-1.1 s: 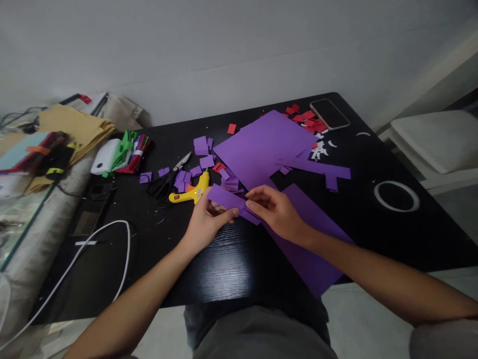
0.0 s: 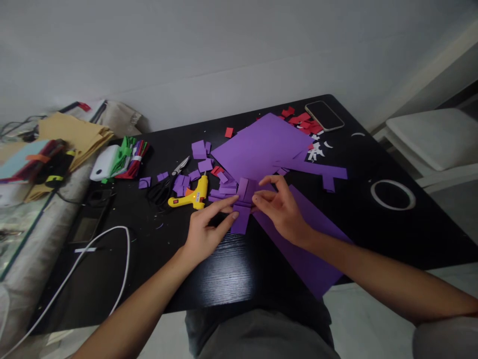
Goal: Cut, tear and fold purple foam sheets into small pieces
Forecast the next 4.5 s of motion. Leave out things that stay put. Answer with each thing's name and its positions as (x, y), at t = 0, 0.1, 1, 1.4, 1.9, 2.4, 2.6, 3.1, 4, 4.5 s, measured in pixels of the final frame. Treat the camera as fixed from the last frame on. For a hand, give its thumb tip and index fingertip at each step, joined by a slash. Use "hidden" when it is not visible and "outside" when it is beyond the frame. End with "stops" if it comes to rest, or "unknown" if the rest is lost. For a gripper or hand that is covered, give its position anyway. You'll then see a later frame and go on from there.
left hand: (237, 214)/(237, 196) (236, 213)/(236, 199) (239, 214)/(235, 207) (239, 214)/(236, 209) (239, 213)/(238, 211) (240, 214)/(238, 213) (240, 215)/(239, 214) (239, 216)/(238, 216) (239, 214)/(232, 211) (238, 210)/(227, 206)
right hand: (252, 199)/(261, 187) (247, 207)/(257, 190) (242, 213)/(240, 206) (242, 213)/(241, 208) (242, 212)/(242, 209) (242, 213)/(242, 211) (242, 214)/(242, 212) (242, 215)/(242, 215) (242, 213)/(247, 206) (242, 212)/(250, 190)

